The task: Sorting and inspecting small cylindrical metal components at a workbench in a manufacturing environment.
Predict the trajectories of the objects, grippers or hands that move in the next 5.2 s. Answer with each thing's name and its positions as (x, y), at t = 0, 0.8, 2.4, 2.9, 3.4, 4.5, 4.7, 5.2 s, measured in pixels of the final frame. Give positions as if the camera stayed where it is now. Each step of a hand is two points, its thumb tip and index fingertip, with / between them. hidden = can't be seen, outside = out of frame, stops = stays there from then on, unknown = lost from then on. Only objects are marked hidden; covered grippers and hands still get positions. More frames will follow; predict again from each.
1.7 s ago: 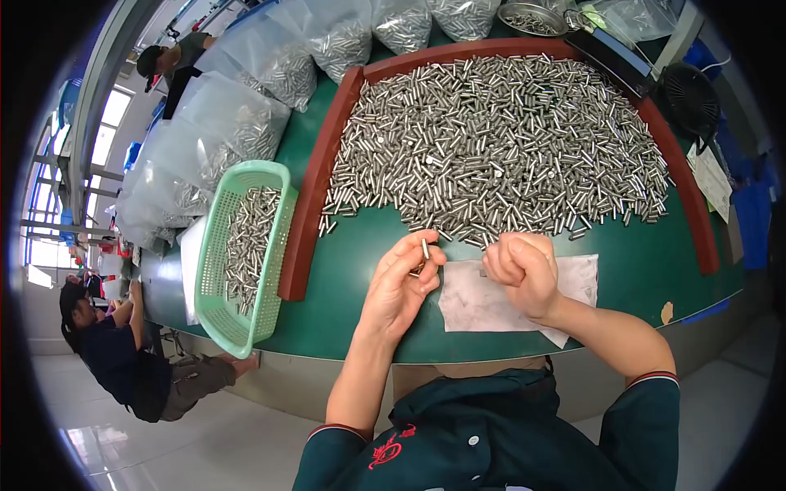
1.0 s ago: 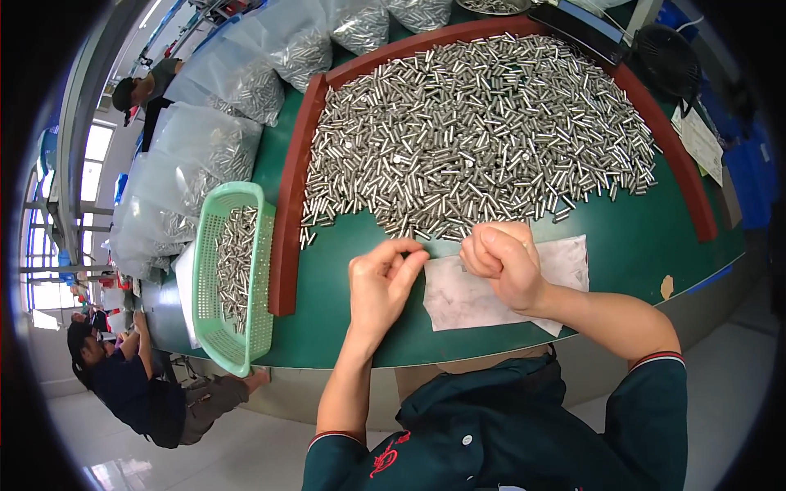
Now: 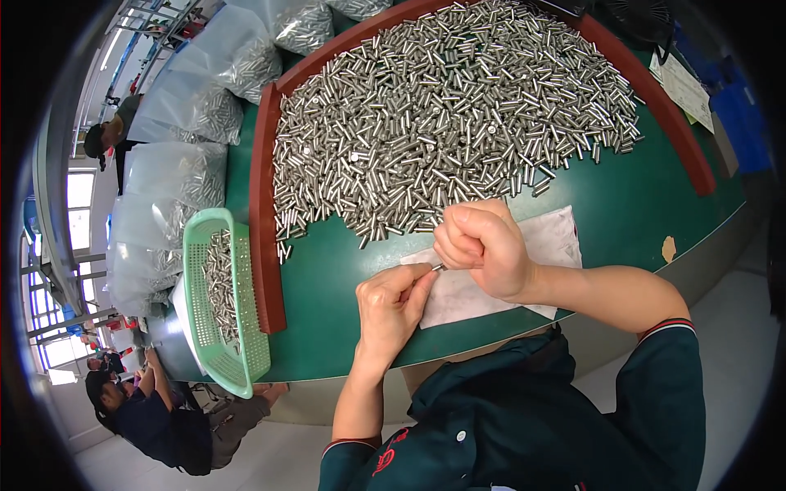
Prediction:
small metal cylinder: hidden hidden (422, 267) (440, 269) (439, 269) (424, 268) (428, 272) (221, 291)
left hand: (428, 277)/(423, 274) (423, 275)/(417, 277) (414, 274)/(409, 267) (430, 278)/(423, 277) (430, 278)/(424, 278) (378, 266)/(387, 271) (436, 284)/(425, 265) (205, 285)/(216, 298)
right hand: (452, 212)/(479, 252) (440, 230)/(467, 263) (443, 221)/(472, 256) (454, 213)/(481, 250) (452, 222)/(481, 259) stops

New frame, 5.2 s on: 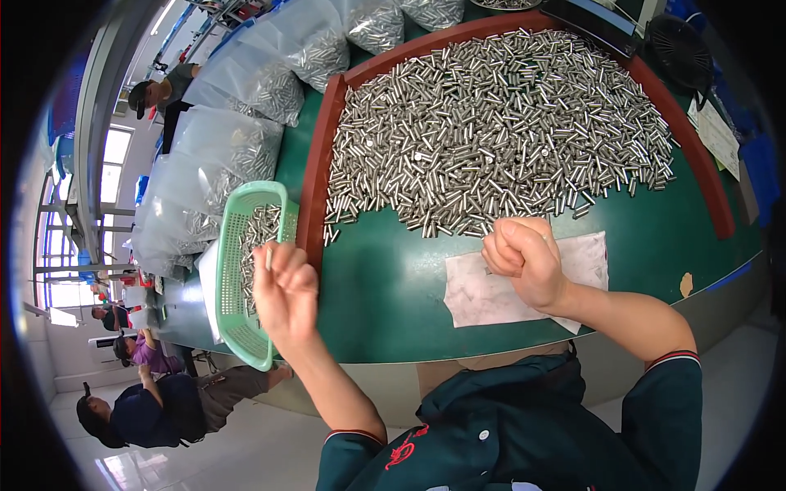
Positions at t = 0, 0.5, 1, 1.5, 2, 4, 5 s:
left hand: (252, 250)/(262, 263) (248, 250)/(235, 249) (417, 257)/(428, 235) (418, 263)/(410, 254) (418, 264)/(417, 251) (463, 281)/(460, 272) (466, 281)/(463, 275)

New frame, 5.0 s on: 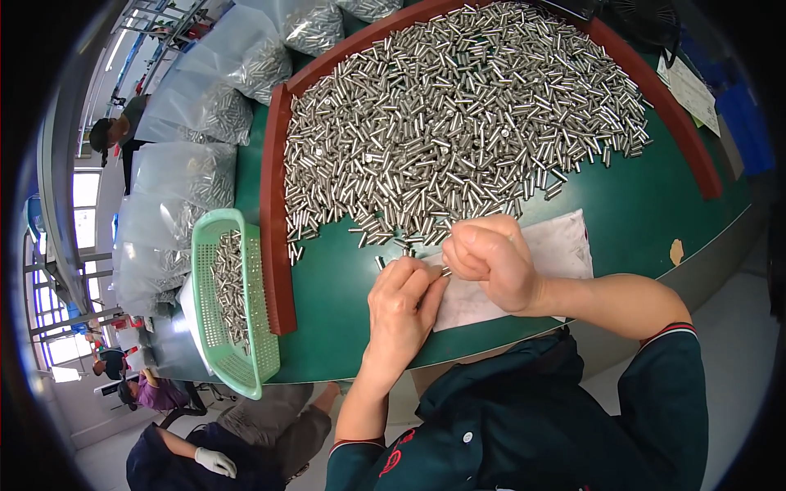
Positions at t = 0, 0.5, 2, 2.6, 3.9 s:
pair of small metal cylinders: (445, 271) (447, 271) (362, 274) hidden hidden
left hand: (440, 282)/(435, 276) (439, 284)/(436, 277) (350, 277)/(370, 262) (361, 278)/(360, 262) unknown
right hand: (458, 234)/(486, 268) (465, 217)/(490, 257) (478, 220)/(501, 256) (470, 222)/(494, 257) unknown

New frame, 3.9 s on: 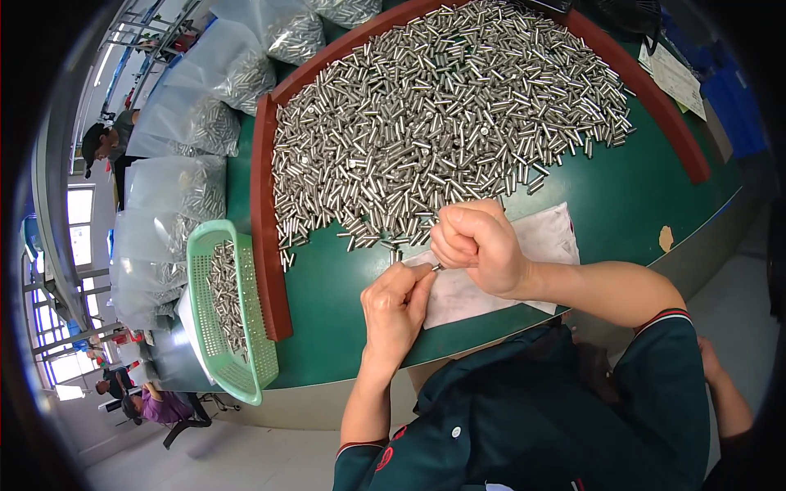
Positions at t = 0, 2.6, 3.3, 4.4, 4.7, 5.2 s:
pair of small metal cylinders: hidden hidden (378, 259) (431, 267) stops

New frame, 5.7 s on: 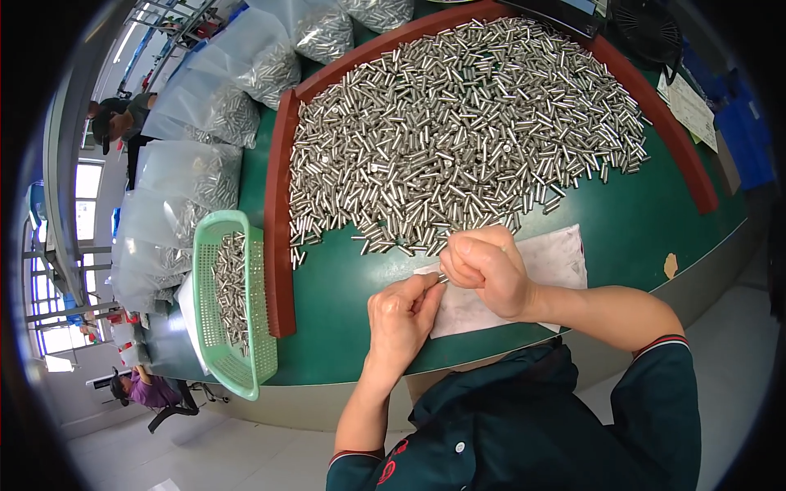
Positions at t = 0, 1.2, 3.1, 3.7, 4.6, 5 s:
left hand: (435, 289)/(432, 281) (442, 289)/(434, 292) (431, 290)/(425, 288) (431, 287)/(425, 290) (401, 259)/(386, 265) (431, 291)/(427, 289)
right hand: (455, 245)/(481, 279) (470, 237)/(494, 271) (459, 231)/(480, 269) (441, 268)/(461, 291) (450, 244)/(476, 276) (462, 229)/(486, 267)

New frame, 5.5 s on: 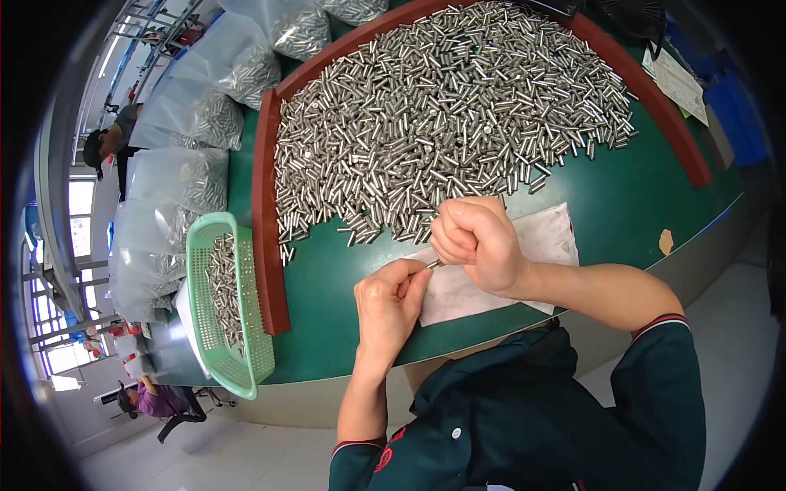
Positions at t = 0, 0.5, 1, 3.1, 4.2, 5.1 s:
small metal cylinder: (434, 264) (431, 267) (375, 280) hidden hidden hidden
left hand: (421, 275)/(415, 273) (422, 274)/(416, 274) (365, 281)/(367, 280) (401, 260)/(396, 258) (415, 280)/(410, 277) (347, 249)/(338, 246)
right hand: (448, 206)/(472, 246) (437, 224)/(464, 259) (436, 226)/(464, 259) unknown

